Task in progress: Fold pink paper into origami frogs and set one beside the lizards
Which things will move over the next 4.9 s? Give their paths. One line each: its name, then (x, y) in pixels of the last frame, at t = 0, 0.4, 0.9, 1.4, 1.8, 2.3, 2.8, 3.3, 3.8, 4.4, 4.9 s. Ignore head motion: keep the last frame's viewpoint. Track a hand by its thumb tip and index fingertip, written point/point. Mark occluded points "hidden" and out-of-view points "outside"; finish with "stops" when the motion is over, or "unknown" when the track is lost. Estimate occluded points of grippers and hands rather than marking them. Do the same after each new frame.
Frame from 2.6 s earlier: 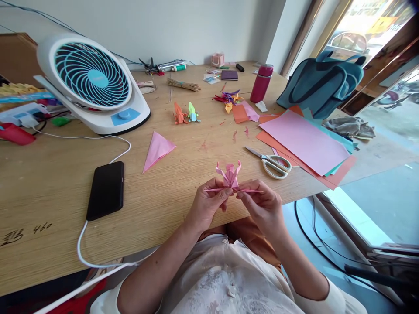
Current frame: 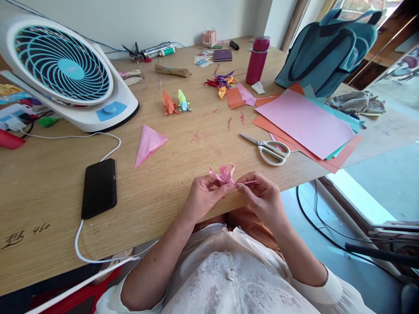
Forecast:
pink origami frog: (225, 177) (225, 176) (219, 177) (219, 174) (219, 173) (219, 173) (218, 172) (221, 173) (221, 175) stops
left hand: (234, 186)/(231, 187) (234, 186)/(232, 187) (232, 185)/(229, 187) (232, 181)/(229, 184) (231, 182)/(229, 183) (232, 183)/(229, 184) (229, 181)/(228, 186) (227, 176)/(229, 184) (230, 180)/(229, 191) (234, 185)/(230, 191) (234, 187)/(232, 193)
right hand: (237, 185)/(239, 189) (237, 182)/(239, 190) (233, 186)/(234, 190) (230, 183)/(237, 187) (232, 186)/(232, 187) (235, 185)/(231, 188) (226, 184)/(230, 187) (229, 182)/(230, 189) (229, 184)/(232, 190) (233, 188)/(237, 193) (235, 184)/(237, 192)

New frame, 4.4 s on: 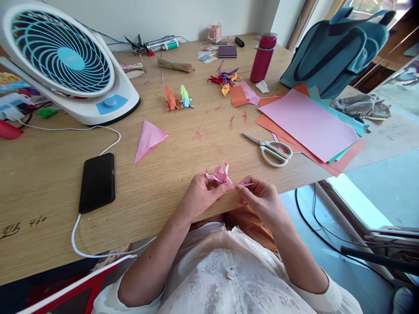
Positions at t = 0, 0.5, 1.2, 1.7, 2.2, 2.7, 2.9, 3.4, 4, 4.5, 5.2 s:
pink origami frog: (221, 175) (222, 177) (222, 179) (223, 177) (228, 179) (234, 174) (233, 174) (235, 175) (213, 170) (216, 175) (228, 171)
left hand: (235, 184)/(231, 191) (235, 187)/(232, 193) (234, 188)/(233, 193) (235, 185)/(233, 191) (235, 185)/(229, 182) (239, 188)/(232, 190) (238, 188)/(229, 191) (237, 187)/(228, 171) (223, 174)/(226, 177) (232, 182)/(229, 186) (239, 179)/(228, 185)
right hand: (234, 188)/(238, 193) (235, 184)/(238, 192) (235, 184)/(238, 193) (237, 182)/(238, 192) (229, 188)/(234, 193) (237, 181)/(239, 191) (237, 182)/(237, 192) (237, 184)/(238, 188) (226, 194)/(214, 183) (238, 177)/(238, 181) (243, 176)/(242, 185)

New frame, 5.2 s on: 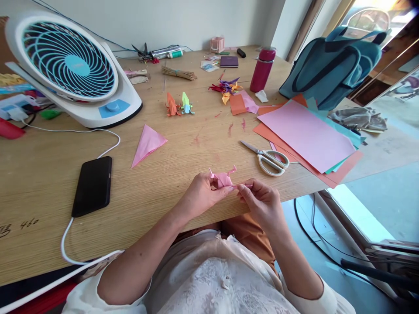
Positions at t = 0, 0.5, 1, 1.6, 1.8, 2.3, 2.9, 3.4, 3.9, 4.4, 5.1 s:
pink origami frog: (223, 180) (226, 175) (225, 171) (224, 170) (225, 167) (225, 171) (225, 168) (226, 171) stops
left hand: (234, 188)/(223, 194) (236, 184)/(219, 190) (234, 181)/(223, 188) (237, 177)/(226, 186) (236, 175)/(235, 184) (233, 181)/(227, 186) (233, 178)/(229, 184) (235, 180)/(230, 185) (234, 180)/(230, 186) (234, 181)/(231, 187) (232, 182)/(229, 189)
right hand: (238, 186)/(238, 194) (240, 184)/(241, 189) (239, 181)/(239, 184) (241, 183)/(239, 184) (242, 182)/(239, 185) (241, 183)/(240, 186) (242, 182)/(240, 185) (240, 184)/(240, 187) (241, 185)/(238, 186) (239, 193)/(229, 188) (243, 189)/(239, 188)

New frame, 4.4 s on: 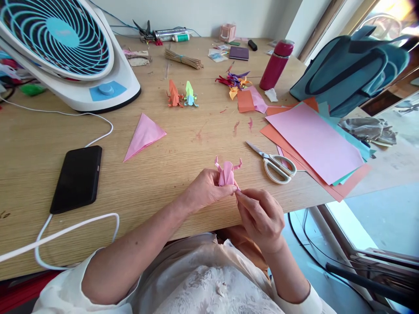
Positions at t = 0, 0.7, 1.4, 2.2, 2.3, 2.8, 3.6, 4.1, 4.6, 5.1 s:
left hand: (239, 188)/(236, 193) (237, 188)/(232, 195) (241, 189)/(234, 193) (242, 184)/(234, 189) (243, 184)/(235, 189) (242, 179)/(234, 184) (242, 180)/(235, 186) (239, 181)/(234, 186) (245, 186)/(236, 188) (246, 187)/(233, 188)
right hand: (243, 201)/(234, 196) (249, 197)/(244, 196) (238, 196)/(237, 203) (242, 193)/(237, 195) (242, 191)/(239, 193) (236, 188)/(233, 189) (236, 187)/(234, 188) (236, 188)/(235, 192) (239, 191)/(240, 199) (241, 190)/(236, 198)

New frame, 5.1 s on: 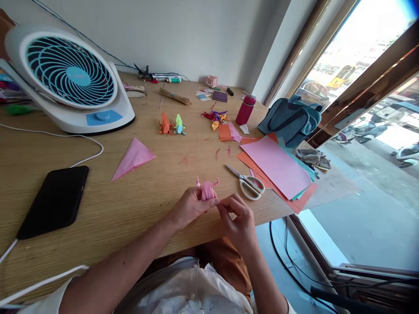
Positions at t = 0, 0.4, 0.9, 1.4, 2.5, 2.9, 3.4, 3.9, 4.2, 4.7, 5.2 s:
pink origami frog: (208, 191) (204, 189) (212, 188) (223, 191) (226, 195) (226, 195) (224, 196) (225, 192) (225, 193) (231, 189) (231, 192)
left hand: (222, 203)/(212, 205) (221, 201)/(209, 206) (214, 196)/(212, 191) (213, 194)/(212, 192) (207, 199)/(209, 201) (205, 196)/(207, 200) (206, 196)/(209, 198) (205, 197)/(208, 200) (204, 196)/(206, 201) (210, 201)/(217, 194) (214, 199)/(215, 201)
right hand: (218, 206)/(214, 213) (216, 203)/(215, 211) (222, 202)/(223, 213) (217, 195)/(221, 202) (214, 199)/(215, 194) (213, 196)/(215, 198) (222, 191)/(220, 195) (212, 197)/(215, 198) (210, 196)/(215, 197) (216, 190)/(219, 192) (217, 193)/(220, 194)

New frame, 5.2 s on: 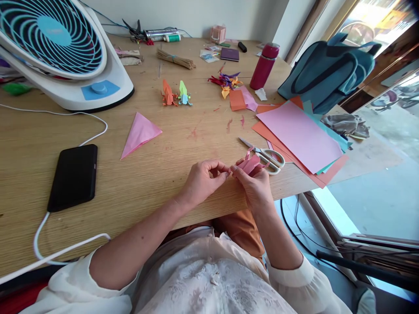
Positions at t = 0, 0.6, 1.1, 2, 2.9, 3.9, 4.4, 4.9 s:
pink origami frog: (249, 165) (251, 167) (249, 168) (251, 167) (248, 170) (246, 175) (245, 172) (246, 169)
right hand: (233, 167)/(237, 168) (233, 166)/(236, 169) (231, 168)/(234, 170) (233, 167)/(236, 169) (232, 167)/(234, 172) (229, 173)/(234, 174) (229, 170)/(229, 175) (229, 170)/(232, 169)

